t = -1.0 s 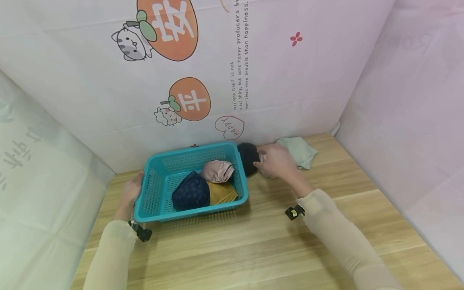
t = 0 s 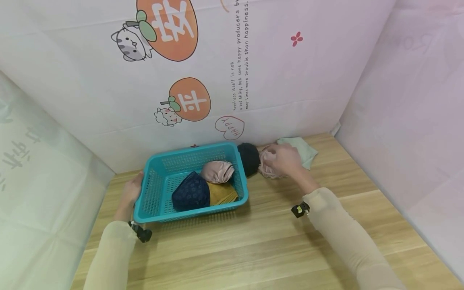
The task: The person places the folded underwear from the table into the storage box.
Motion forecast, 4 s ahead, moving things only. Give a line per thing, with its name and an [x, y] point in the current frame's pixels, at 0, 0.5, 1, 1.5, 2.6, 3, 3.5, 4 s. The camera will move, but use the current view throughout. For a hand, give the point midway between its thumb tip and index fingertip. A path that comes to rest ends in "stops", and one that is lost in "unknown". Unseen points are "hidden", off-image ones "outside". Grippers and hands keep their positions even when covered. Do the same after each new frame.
right hand: [271, 155] [275, 154] [276, 155] [278, 156] [277, 157] [278, 160] [278, 160] [282, 166]

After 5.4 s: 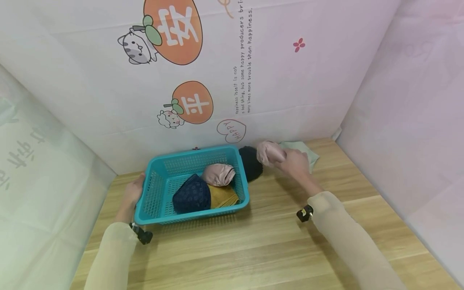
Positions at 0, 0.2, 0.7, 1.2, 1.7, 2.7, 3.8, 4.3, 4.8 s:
pink satin folded underwear: [271, 154] [269, 152] [265, 150] [261, 148] [256, 147] [243, 146] [225, 149] [217, 149] [211, 150]
right hand: [283, 158] [281, 157] [278, 156] [275, 155] [269, 154] [257, 153] [238, 152] [231, 153] [226, 155]

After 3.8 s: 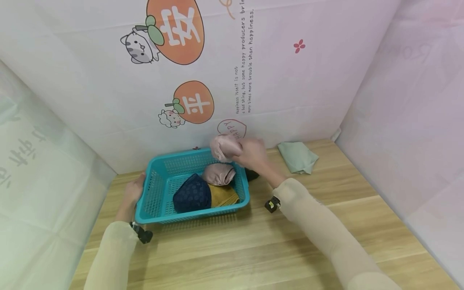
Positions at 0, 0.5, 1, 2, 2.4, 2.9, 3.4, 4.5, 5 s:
pink satin folded underwear: [225, 148] [218, 149] [211, 150] [200, 154] [197, 156] [194, 156] [189, 158] [189, 166] [189, 171]
right hand: [238, 151] [232, 153] [227, 155] [215, 158] [213, 158] [210, 159] [205, 160] [204, 166] [207, 174]

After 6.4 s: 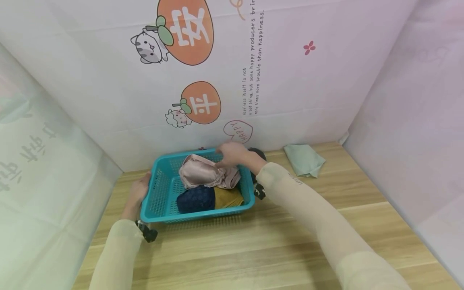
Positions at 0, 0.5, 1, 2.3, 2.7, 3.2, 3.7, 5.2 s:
right hand: [219, 160] [224, 156] [231, 153] [243, 149] [248, 148] [252, 148] [260, 146] [279, 145]

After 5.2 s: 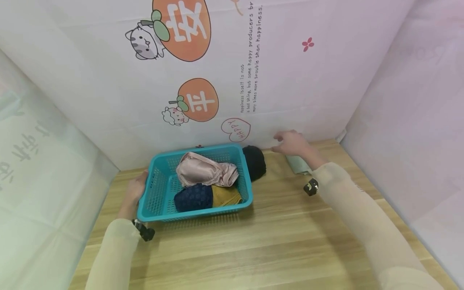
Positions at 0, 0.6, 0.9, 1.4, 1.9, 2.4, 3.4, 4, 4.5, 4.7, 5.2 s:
right hand: [277, 143] [285, 143] [289, 143] [295, 144] [302, 147] [305, 149] [309, 153] [306, 157] stops

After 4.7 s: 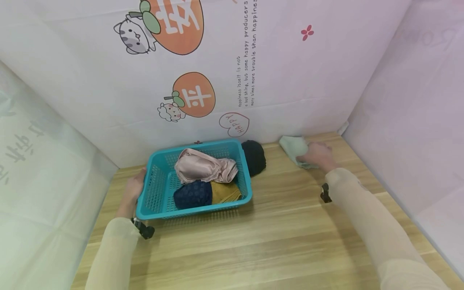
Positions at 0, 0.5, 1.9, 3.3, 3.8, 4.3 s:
pale green folded underwear: [297, 151] [294, 150] [282, 143] [263, 139] [251, 138] [243, 138]
right hand: [307, 155] [306, 154] [295, 148] [276, 142] [266, 141] [257, 143]

